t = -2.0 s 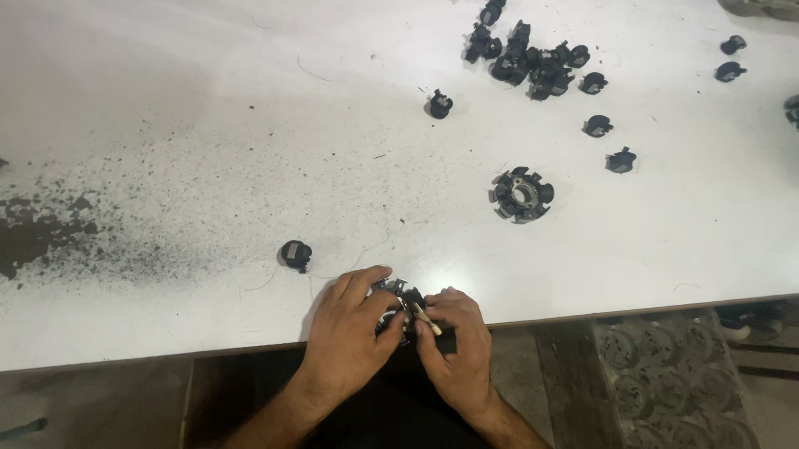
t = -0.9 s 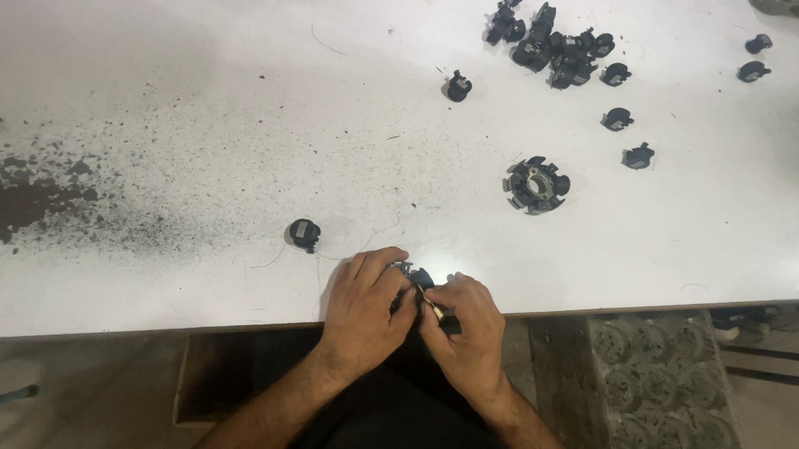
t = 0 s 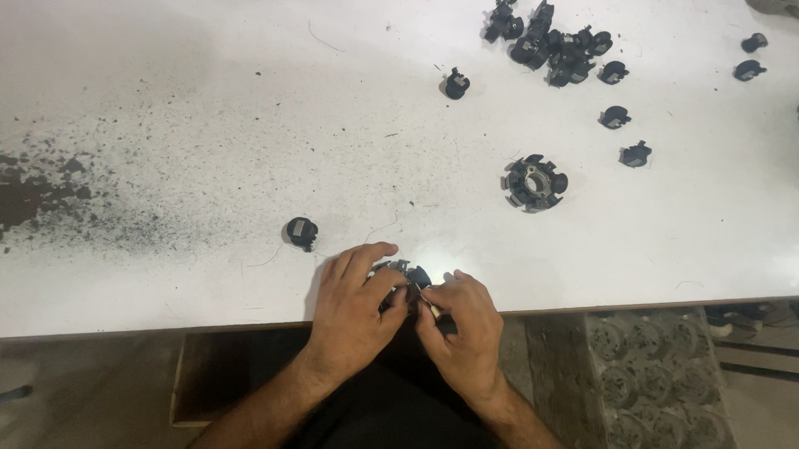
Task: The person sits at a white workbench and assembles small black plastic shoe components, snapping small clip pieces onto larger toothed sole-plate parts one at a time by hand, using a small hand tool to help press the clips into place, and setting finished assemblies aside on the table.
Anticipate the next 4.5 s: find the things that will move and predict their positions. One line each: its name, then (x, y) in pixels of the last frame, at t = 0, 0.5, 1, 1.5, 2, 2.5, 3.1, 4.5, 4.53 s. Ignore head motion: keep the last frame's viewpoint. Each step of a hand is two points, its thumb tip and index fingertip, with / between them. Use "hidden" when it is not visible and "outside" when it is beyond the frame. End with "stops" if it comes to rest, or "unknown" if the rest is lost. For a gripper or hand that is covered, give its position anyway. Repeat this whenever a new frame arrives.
small blade tool with pale handle: (429, 304) (430, 302) (429, 301) (445, 294) (432, 287) (432, 281) (430, 289) (463, 275) (474, 273)
black toothed ring with metal hub: (399, 291) (402, 288) (399, 286) (398, 289) (393, 285) (393, 284) (399, 283) (436, 274) (447, 271)
left hand: (403, 296)/(400, 284) (405, 289)/(398, 282) (400, 287)/(399, 280) (377, 271)/(387, 238) (382, 270)/(387, 260) (388, 268)/(389, 257) (386, 270)/(385, 256) (341, 256)/(320, 235) (333, 250)/(307, 227)
right hand: (422, 305)/(427, 295) (422, 301)/(427, 291) (422, 303)/(426, 291) (436, 292)/(445, 284) (419, 282)/(427, 275) (417, 277)/(427, 269) (415, 284)/(421, 275) (447, 267)/(455, 259) (457, 263)/(466, 254)

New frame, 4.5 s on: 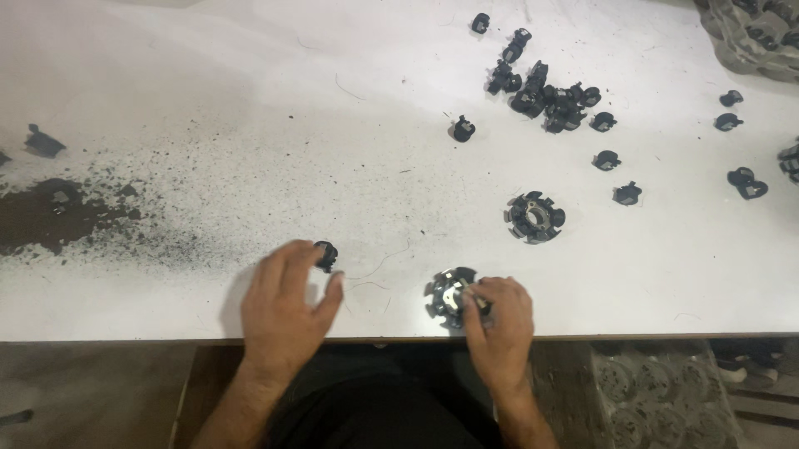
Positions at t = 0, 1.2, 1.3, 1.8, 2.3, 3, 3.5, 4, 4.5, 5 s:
small blade tool with pale handle: (479, 303) (414, 291) (416, 294) (416, 296) (413, 338) (411, 341) (405, 343) (403, 332) (412, 283) (409, 289)
black toothed ring with metal hub: (454, 299) (507, 255) stops
small black spool-shaped clip: (323, 256) (395, 304) stops
left hand: (349, 276)/(327, 254) (380, 317)/(384, 300) (381, 322)/(384, 304) (381, 327)/(379, 316) (384, 326)/(380, 315) (387, 322)/(383, 315) (382, 325)/(381, 320) (381, 324)/(383, 316) (373, 309)/(372, 297) (374, 325)/(377, 314)
right hand: (463, 293)/(472, 284) (397, 324)/(409, 305) (397, 327)/(410, 308) (394, 333)/(408, 306) (404, 338)/(410, 327) (400, 340)/(406, 330) (399, 341)/(403, 338) (400, 336)/(398, 330) (392, 323)/(400, 294) (389, 329)/(400, 302)

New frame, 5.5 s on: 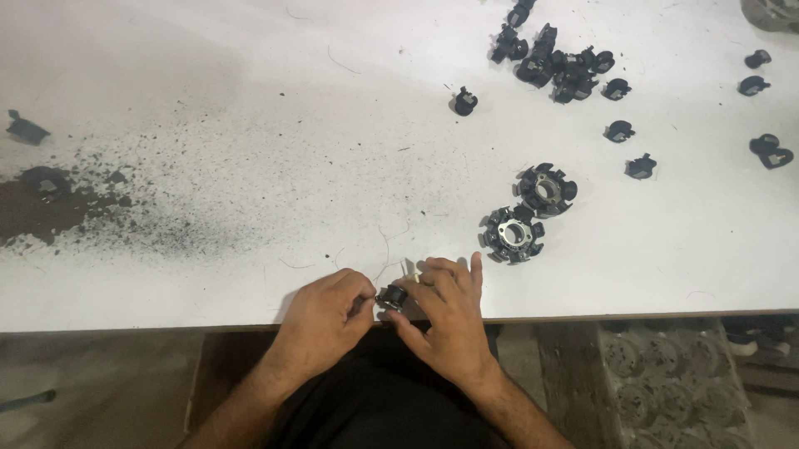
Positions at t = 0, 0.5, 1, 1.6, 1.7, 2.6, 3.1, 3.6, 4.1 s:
small blade tool with pale handle: (413, 271) (414, 328) (431, 319) (500, 200) (516, 187) (411, 233) (452, 299) (439, 281) (427, 280)
black toothed ring with metal hub: (513, 233) (513, 233) (513, 233) (515, 233) (529, 224) (615, 213) stops
black toothed ring with metal hub: (546, 188) (546, 188) (546, 188) (546, 190) (556, 183) (657, 182) stops
small black spool-shaped clip: (393, 297) (400, 298) (411, 289) hidden hidden hidden hidden hidden hidden
small black spool-shaped clip: (46, 183) (46, 183) (46, 183) (46, 183) (46, 183) (136, 184) (349, 247) (351, 257) (407, 293)
small black spool-shaped clip: (26, 130) (26, 130) (26, 130) (26, 130) (26, 130) (138, 132) (372, 205) (399, 219) (399, 219)
left hand: (372, 304)/(367, 299) (384, 309)/(375, 307) (394, 310)/(390, 303) (165, 308)/(165, 306) (106, 307)/(102, 298) (172, 125)/(169, 108) (402, 209)/(403, 175) (348, 269)/(352, 236) (396, 316)/(395, 298)
right hand: (395, 319)/(403, 289) (406, 326)/(410, 317) (416, 307)/(416, 300) (501, 208)/(500, 193) (516, 194)/(516, 182) (415, 240)/(414, 224) (453, 308)/(453, 295) (442, 303)/(434, 294) (404, 313)/(419, 290)

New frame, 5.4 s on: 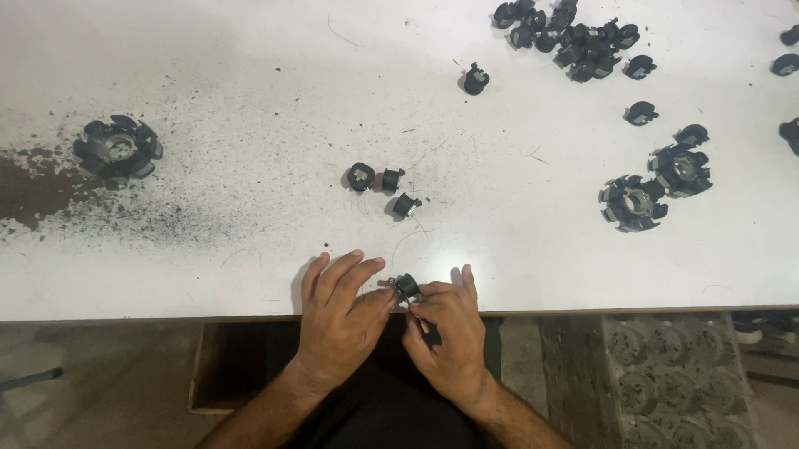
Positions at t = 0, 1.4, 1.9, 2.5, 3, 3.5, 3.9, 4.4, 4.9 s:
small blade tool with pale handle: (421, 323) (421, 263) (413, 266) (430, 286) (420, 331) (484, 274) (458, 261) (414, 256) (420, 257)
small black spool-shaped clip: (403, 288) (399, 284) (396, 290) (398, 294) (398, 299) (472, 241) (532, 224) stops
small black spool-shaped clip: (404, 206) (404, 206) (404, 206) (404, 206) (404, 206) (404, 206) (401, 263) (396, 283) (399, 282)
left hand: (394, 302)/(390, 296) (375, 296)/(374, 287) (382, 307)/(381, 297) (380, 303)/(368, 302) (388, 310)/(378, 309) (410, 242)/(391, 206) (394, 279)/(398, 253) (368, 289)/(370, 273) (362, 321)/(356, 314)
right hand: (411, 321)/(416, 313) (398, 302)/(410, 276) (393, 309)/(403, 281) (414, 310)/(418, 300) (408, 324)/(412, 318) (476, 273)/(479, 264) (455, 288)/(442, 272) (392, 300)/(402, 269) (395, 302)/(408, 269)

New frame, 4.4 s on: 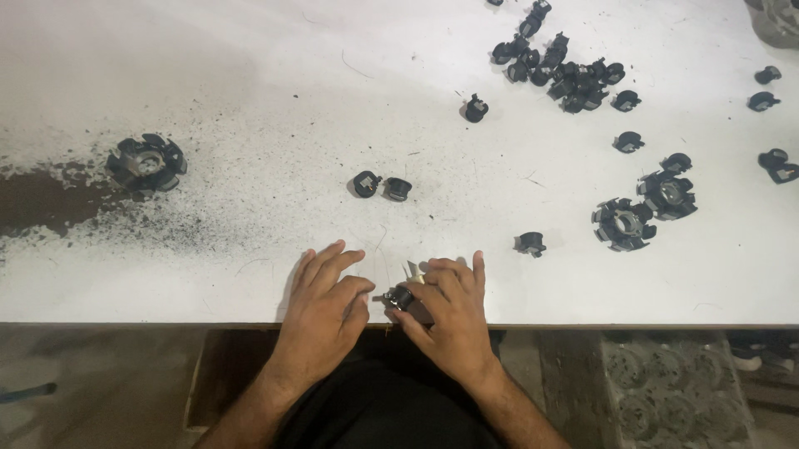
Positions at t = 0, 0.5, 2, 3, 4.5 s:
small blade tool with pale handle: (417, 273) (423, 274) (420, 335) (401, 318) (427, 288)
left hand: (372, 304)/(375, 288) (366, 335)/(359, 328) (393, 315)/(389, 306) (381, 313)/(383, 303) (382, 309)/(374, 307)
right hand: (394, 316)/(405, 285) (397, 318)/(411, 286) (409, 329)/(415, 323) (406, 325)/(398, 316) (410, 321)/(415, 299)

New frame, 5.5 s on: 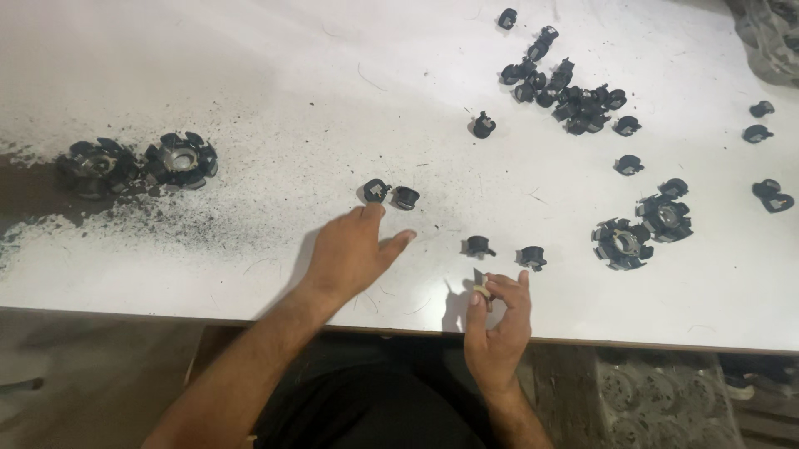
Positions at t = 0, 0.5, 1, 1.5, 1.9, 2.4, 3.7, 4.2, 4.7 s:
small blade tool with pale handle: (481, 286) (463, 283) (418, 288) (441, 314) (421, 349) (421, 349) (434, 287) (419, 290) (416, 290)
small black spool-shaped clip: (477, 247) (540, 190) stops
small black spool-shaped clip: (404, 197) (390, 270) (407, 308) stops
left hand: (410, 239)/(378, 224) (394, 284)/(393, 262) (388, 329)/(400, 305) (390, 331)/(388, 325) (394, 334)/(395, 326) (400, 329)/(400, 323) (388, 319)/(386, 289) (381, 318)/(379, 307) (393, 314)/(388, 306)
right hand: (479, 295)/(489, 285) (460, 301)/(454, 292) (396, 329)/(407, 298) (419, 336)/(426, 320) (411, 345)/(416, 337) (409, 344)/(415, 335) (412, 328)/(420, 301) (399, 331)/(408, 303) (400, 333)/(409, 303)

